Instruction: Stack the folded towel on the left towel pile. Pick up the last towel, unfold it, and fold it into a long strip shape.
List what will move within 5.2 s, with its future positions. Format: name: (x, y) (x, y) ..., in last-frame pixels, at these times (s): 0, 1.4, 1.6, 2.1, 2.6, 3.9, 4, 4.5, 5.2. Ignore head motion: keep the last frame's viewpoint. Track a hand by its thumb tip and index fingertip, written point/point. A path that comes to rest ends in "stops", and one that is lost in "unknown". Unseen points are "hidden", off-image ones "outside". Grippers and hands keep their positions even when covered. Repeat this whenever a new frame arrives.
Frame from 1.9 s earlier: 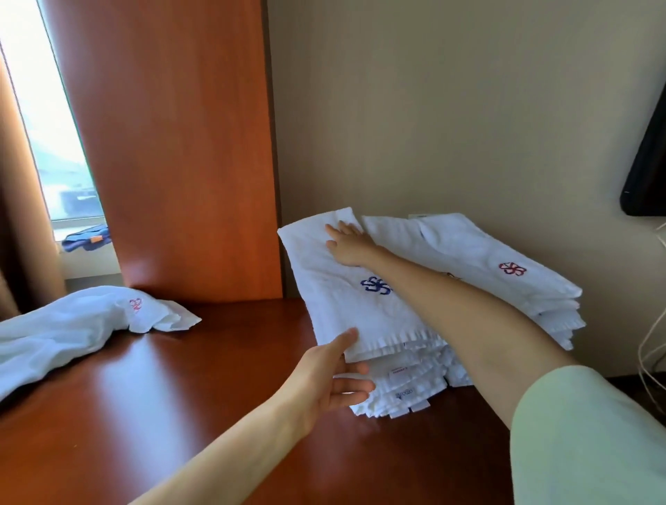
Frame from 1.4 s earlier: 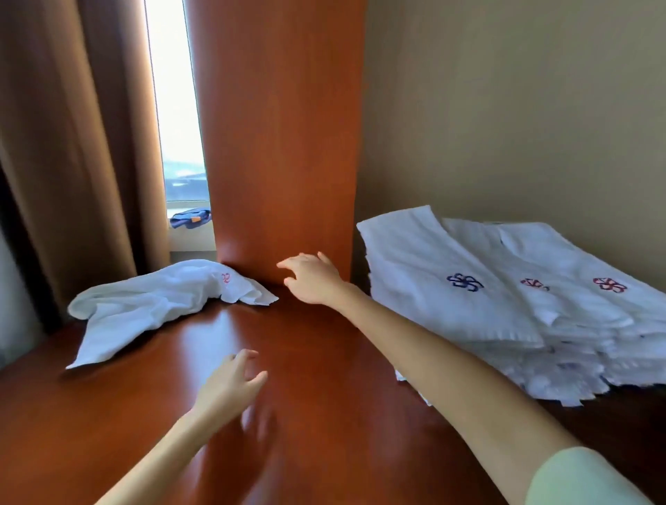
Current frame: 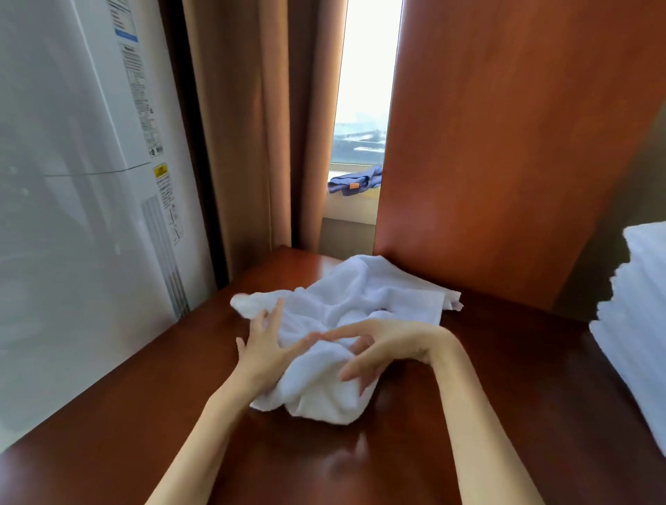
white towel with red logo: (338, 328) (333, 325) (339, 374) (344, 434) (352, 451) (348, 450) (354, 455) (339, 433) (350, 449)
left hand: (317, 335)/(277, 301) (327, 351)/(293, 260) (306, 381)/(342, 332) outside (236, 458)/(252, 409) (169, 413)/(144, 379) (141, 388)/(129, 363) (220, 388)/(238, 370) (425, 427)/(429, 376)
right hand: (338, 375)/(319, 345) (443, 288)/(435, 300) (465, 431)/(450, 427) (403, 432)/(409, 387) (334, 350)/(298, 346) (332, 377)/(327, 362) (333, 395)/(329, 370) (417, 394)/(433, 344) (499, 431)/(503, 398)

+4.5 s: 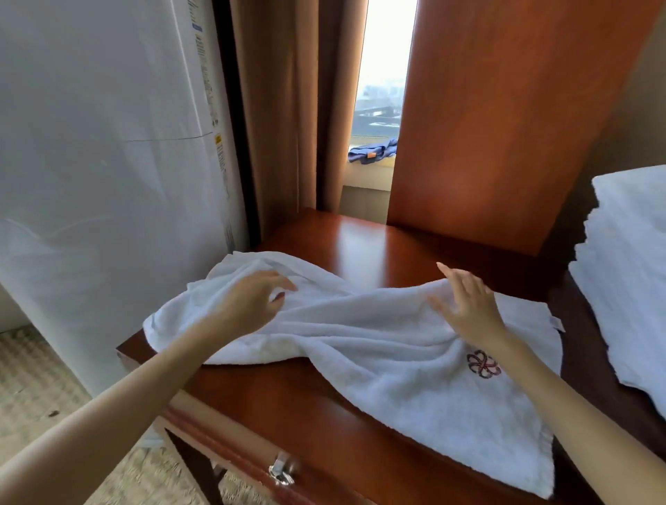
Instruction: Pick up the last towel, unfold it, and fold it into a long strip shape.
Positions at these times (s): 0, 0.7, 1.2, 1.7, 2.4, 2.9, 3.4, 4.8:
white towel with red logo: (364, 338) (376, 354) (373, 354) (345, 343) (365, 340) (368, 375) (377, 391) (376, 342)
left hand: (282, 292)/(294, 282) (430, 325)/(434, 295) (294, 269)/(293, 278) (302, 261)/(303, 243) (450, 438)/(466, 378) outside/(460, 467) (470, 474)/(468, 482) (514, 326)/(507, 298)
right hand: (424, 295)/(437, 270) (484, 326)/(491, 311) (366, 285)/(352, 280) (339, 273)/(342, 260) (504, 397)/(515, 360) outside outside (563, 322)/(567, 297)

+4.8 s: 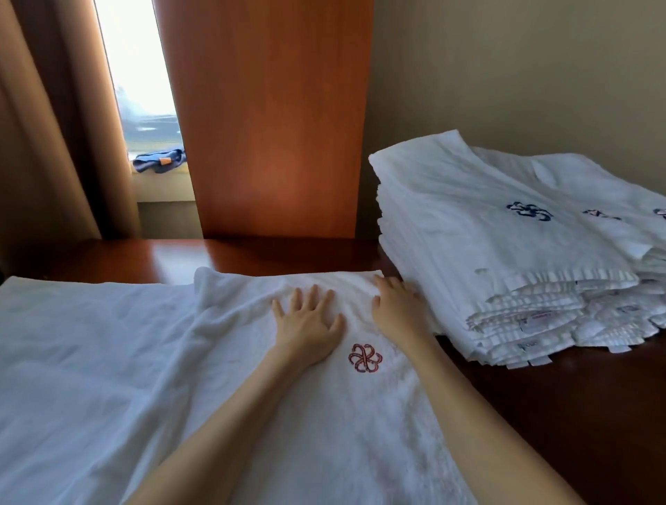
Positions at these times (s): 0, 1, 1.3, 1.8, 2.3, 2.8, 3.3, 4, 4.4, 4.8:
white towel with red logo: (198, 390) (199, 405) (169, 442) (162, 464) (159, 455) (164, 441) (163, 413) (158, 422) (187, 410) (136, 449)
left hand: (340, 312)/(330, 286) (314, 276)/(315, 273) (332, 354)/(342, 344) (375, 406)/(383, 388) (118, 371)/(101, 345) outside (40, 322)/(57, 304) outside outside (221, 377)/(233, 317)
right hand: (378, 293)/(378, 269) (380, 285)/(368, 271) (439, 355)/(401, 340) (471, 383)/(429, 380) (264, 345)/(261, 327) (268, 313)/(280, 298) (184, 323)/(179, 275) (187, 359)/(171, 316) (221, 352)/(206, 318) (282, 363)/(277, 321)

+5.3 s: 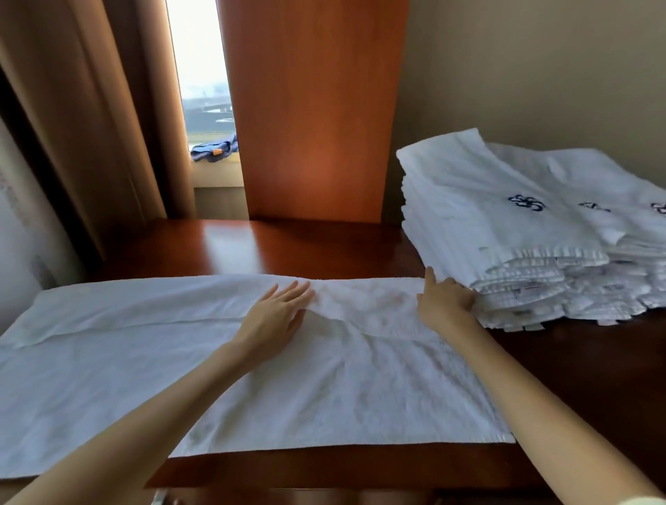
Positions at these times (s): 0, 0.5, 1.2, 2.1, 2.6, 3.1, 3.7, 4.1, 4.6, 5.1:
white towel with red logo: (239, 359) (239, 357) (237, 361) (245, 353) (238, 356) (224, 363) (229, 365) (232, 363) (243, 361) (261, 361)
left hand: (303, 303)/(315, 283) (307, 321)/(324, 304) (209, 312)/(231, 265) (16, 334)/(50, 297) (8, 360)/(42, 312) (113, 351)/(110, 316) (166, 321)/(172, 295) (163, 321)/(167, 295) (404, 355)/(403, 307) (404, 355)/(383, 300)
right hand: (424, 293)/(432, 262) (441, 279)/(425, 264) (313, 289)/(305, 272) (239, 332)/(215, 321) (238, 336)/(218, 317) (237, 342)/(214, 325) (207, 318)/(202, 296) (382, 294)/(380, 274) (447, 321)/(419, 307) (430, 311)/(411, 283)

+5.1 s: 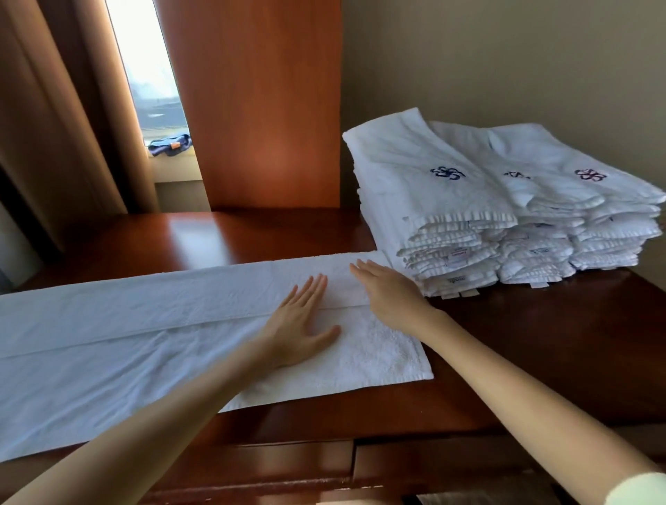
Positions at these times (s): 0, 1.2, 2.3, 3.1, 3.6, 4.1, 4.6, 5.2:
white towel with red logo: (203, 338) (192, 358) (198, 312) (193, 308) (185, 310) (163, 304) (172, 303) (181, 305)
left hand: (340, 324)/(324, 275) (329, 400)/(345, 360) (276, 278)/(270, 276) (236, 281)/(239, 275) outside/(6, 358) outside outside outside
right hand: (369, 284)/(353, 258) (403, 391)/(387, 365) (382, 287)/(353, 262) (284, 290)/(288, 264) (139, 330)/(125, 309) (128, 268)/(142, 276) (138, 278)/(152, 279) (136, 280)/(130, 272)

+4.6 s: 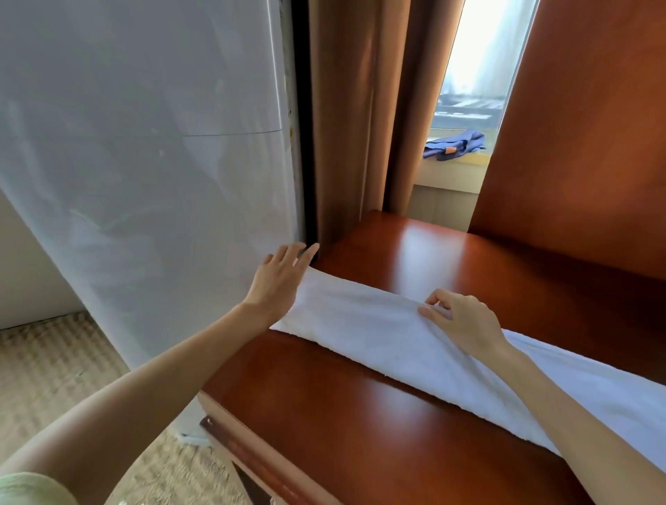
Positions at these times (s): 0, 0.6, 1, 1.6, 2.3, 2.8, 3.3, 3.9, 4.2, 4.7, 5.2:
white towel with red logo: (453, 352) (464, 360) (491, 376) (491, 377) (518, 387) (523, 397) (451, 327) (380, 325) (374, 328) (438, 331) (502, 353)
left hand: (288, 272)/(312, 237) (307, 292)/(310, 264) (389, 334)/(396, 306) (596, 429)/(602, 388) outside (652, 333)/outside (425, 268)/(430, 264) (262, 290)/(264, 259) (259, 301)/(263, 283) (341, 340)/(365, 302) (477, 374)/(433, 334)
right hand: (419, 304)/(428, 309) (424, 309)/(418, 296) (484, 363)/(484, 330) outside outside outside (553, 371)/(519, 306) (469, 393)/(457, 334) (481, 382)/(451, 332) (565, 341)/(557, 360) (622, 320)/(650, 343)

